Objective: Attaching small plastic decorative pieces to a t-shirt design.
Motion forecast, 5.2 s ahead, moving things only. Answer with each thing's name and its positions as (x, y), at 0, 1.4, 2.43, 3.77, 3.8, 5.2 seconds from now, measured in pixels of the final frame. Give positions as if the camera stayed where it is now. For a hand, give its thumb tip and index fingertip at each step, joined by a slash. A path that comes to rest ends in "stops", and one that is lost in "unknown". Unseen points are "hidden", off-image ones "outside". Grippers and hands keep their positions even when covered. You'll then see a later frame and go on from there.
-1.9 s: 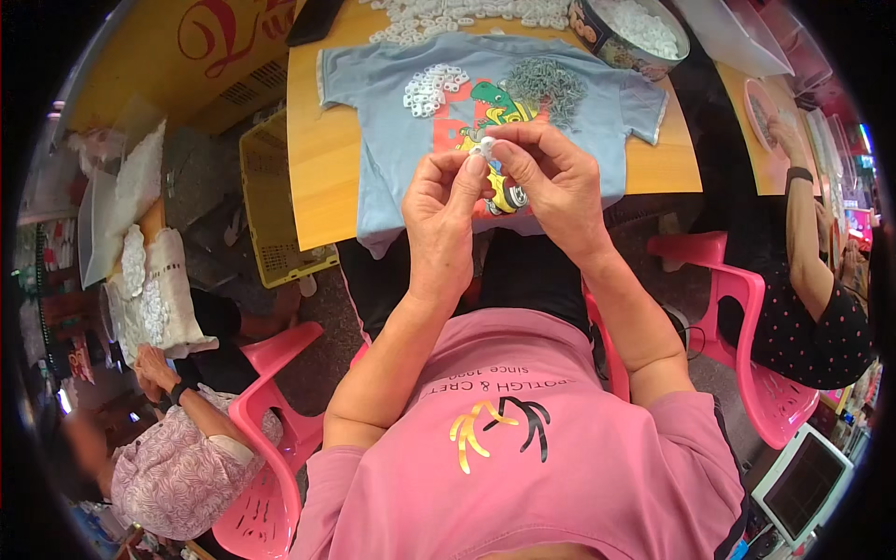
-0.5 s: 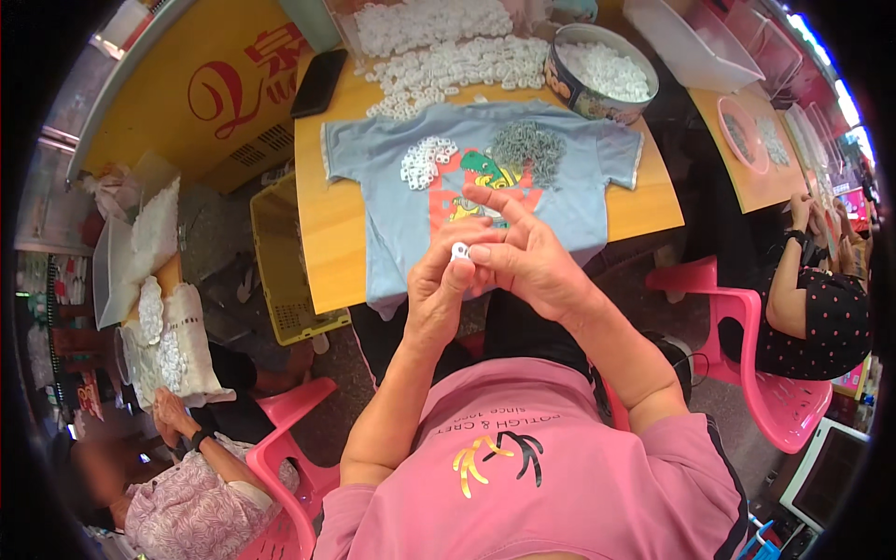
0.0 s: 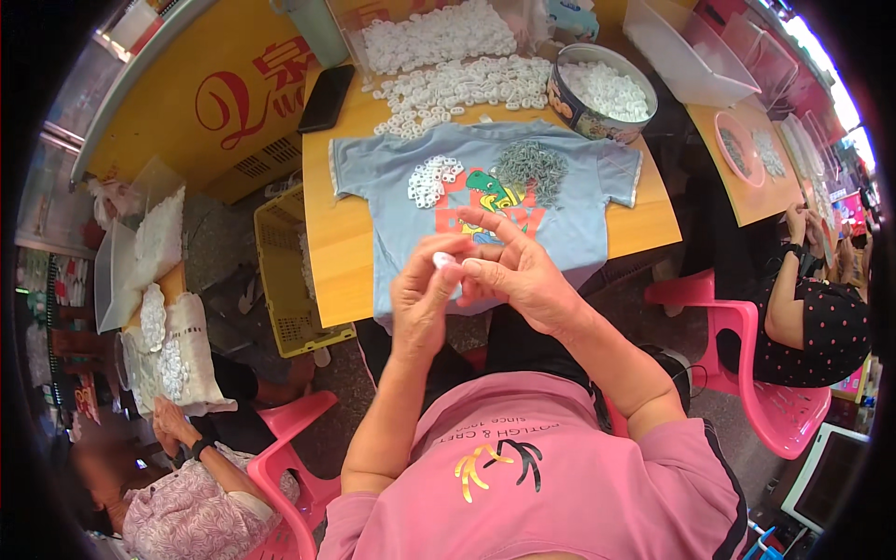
left hand: (457, 267)/(464, 247) (434, 118)/(407, 86) (415, 100)/(416, 83) (429, 104)/(434, 90) (437, 106)/(444, 92) (468, 95)/(466, 90)
right hand: (472, 262)/(464, 212) (477, 109)/(471, 71) (510, 116)/(498, 101) (542, 173)/(534, 170) (543, 191)/(535, 189) (510, 253)/(502, 244)

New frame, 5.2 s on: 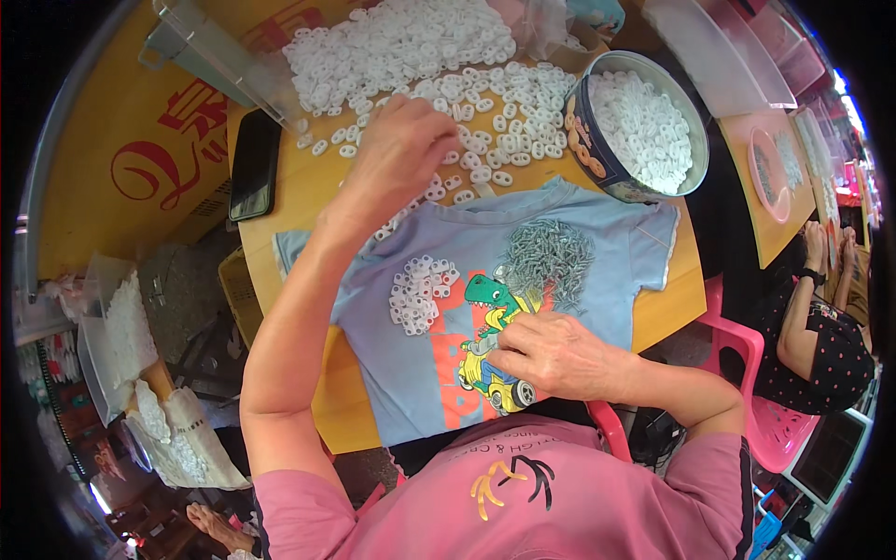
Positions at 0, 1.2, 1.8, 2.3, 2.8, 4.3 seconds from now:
left hand: (452, 142)/(448, 133) (537, 143)/(550, 125) (407, 129)/(410, 111) (515, 149)/(545, 125) (513, 128)/(525, 119) (541, 119)/(530, 101)
right hand: (521, 367)/(513, 359) (522, 371)/(507, 356) (525, 369)/(520, 358) (524, 353)/(516, 342) (555, 322)/(550, 305) (645, 261)/(644, 251)

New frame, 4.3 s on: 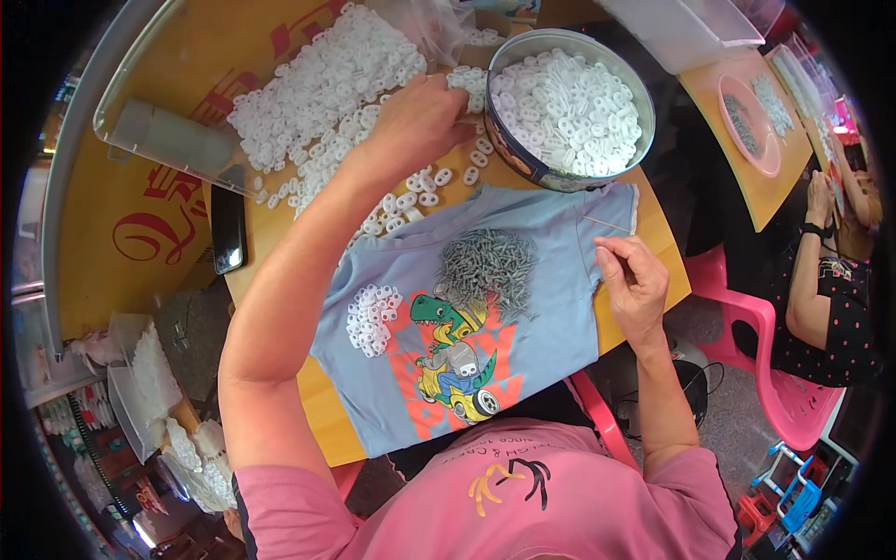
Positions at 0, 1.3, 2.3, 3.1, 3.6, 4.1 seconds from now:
white two-hole plastic piece: hidden (467, 268) (404, 334) stops
left hand: (468, 126)/(454, 111) (461, 277)/(449, 261) (319, 216)/(335, 215) (330, 218)/(342, 219) (322, 213)/(337, 212) (334, 231)/(337, 215)
right hand: (603, 252)/(601, 241) (599, 250)/(599, 238) (464, 143)/(462, 134) (463, 138)/(472, 130) (435, 151)/(438, 139) (506, 325)/(499, 309)

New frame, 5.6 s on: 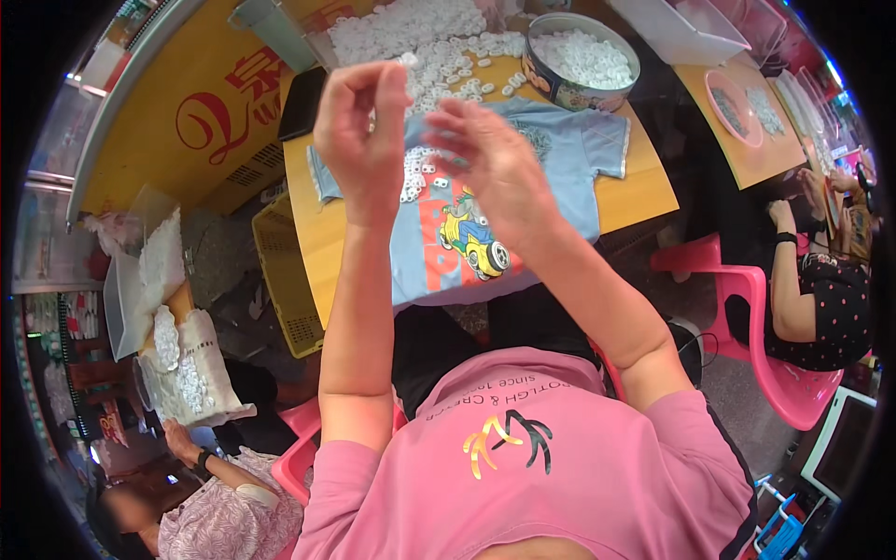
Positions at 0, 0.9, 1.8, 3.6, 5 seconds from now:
white two-hole plastic piece: (407, 60) (480, 236) (485, 254) (488, 235) (469, 226)
left hand: (398, 74)/(394, 75) (477, 246)/(477, 236) (481, 258)/(484, 254) (487, 242)/(486, 237) (473, 232)/(469, 235)
right hand: (472, 106)/(429, 116) (490, 240)/(485, 235) (536, 199)/(539, 192) (505, 227)/(496, 226) (480, 222)/(484, 225)

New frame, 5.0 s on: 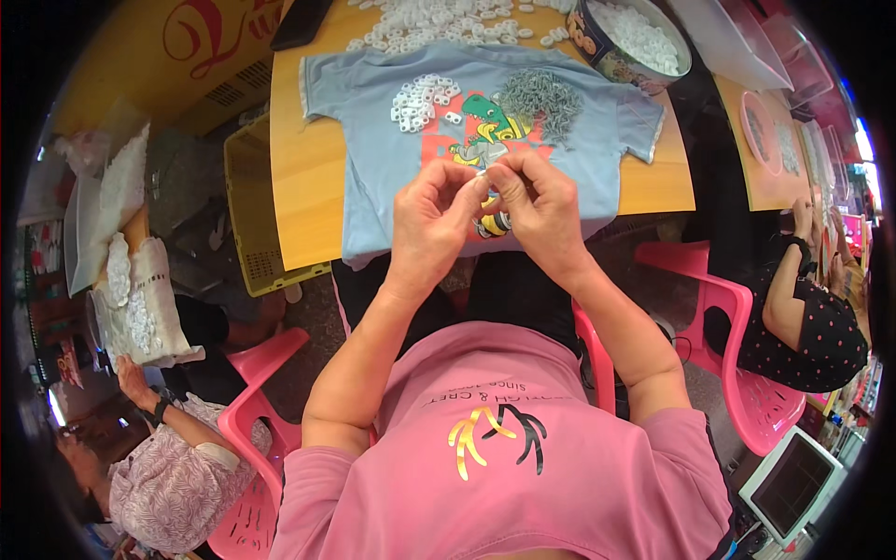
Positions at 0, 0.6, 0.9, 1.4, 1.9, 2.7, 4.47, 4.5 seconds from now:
white two-hole plastic piece: (482, 172) (451, 176) (410, 161) (405, 164) (413, 133) (394, 119) (492, 178) (492, 178)
white oval plastic cap: hidden hidden hidden hidden (482, 53) (544, 88) (521, 172) (522, 171)
left hand: (487, 180)/(480, 182) (456, 183)/(454, 183) (409, 168)/(412, 169) (405, 172)/(407, 173) (413, 140)/(416, 144) (387, 128)/(396, 122) (489, 185)/(489, 175) (491, 187)/(491, 178)
right hand: (496, 170)/(498, 174) (466, 168)/(477, 168) (477, 93)/(478, 88) (490, 31)/(498, 27) (493, 44)/(476, 41) (556, 98)/(537, 84) (522, 185)/(522, 162) (523, 184)/(521, 159)

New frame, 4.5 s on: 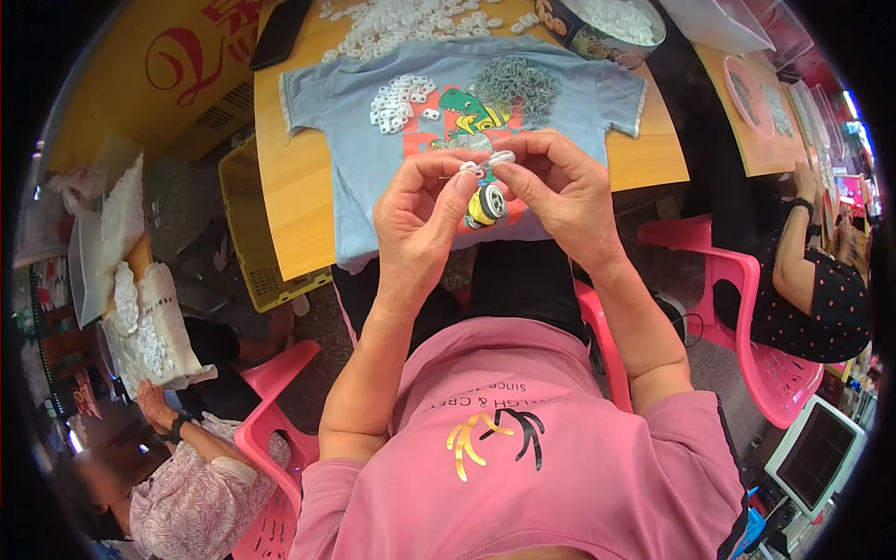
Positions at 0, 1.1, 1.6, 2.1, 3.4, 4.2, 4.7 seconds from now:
white two-hole plastic piece: (470, 168) (475, 164) (467, 169) (410, 211) hidden hidden hidden
white oval plastic cap: (501, 158) (482, 158) (471, 160) (410, 206) hidden hidden hidden
left hand: (469, 177)/(469, 168) (477, 173)/(474, 172) (465, 180)/(466, 170) (422, 224)/(446, 193) (341, 50)/(321, 43) outside outside/(386, 10)
right hand: (504, 171)/(500, 147) (499, 165)/(487, 147) (487, 163)/(475, 138) (435, 201)/(432, 135) (456, 21)/(456, 3) (406, 23)/(400, 1) (387, 36)/(403, 28)

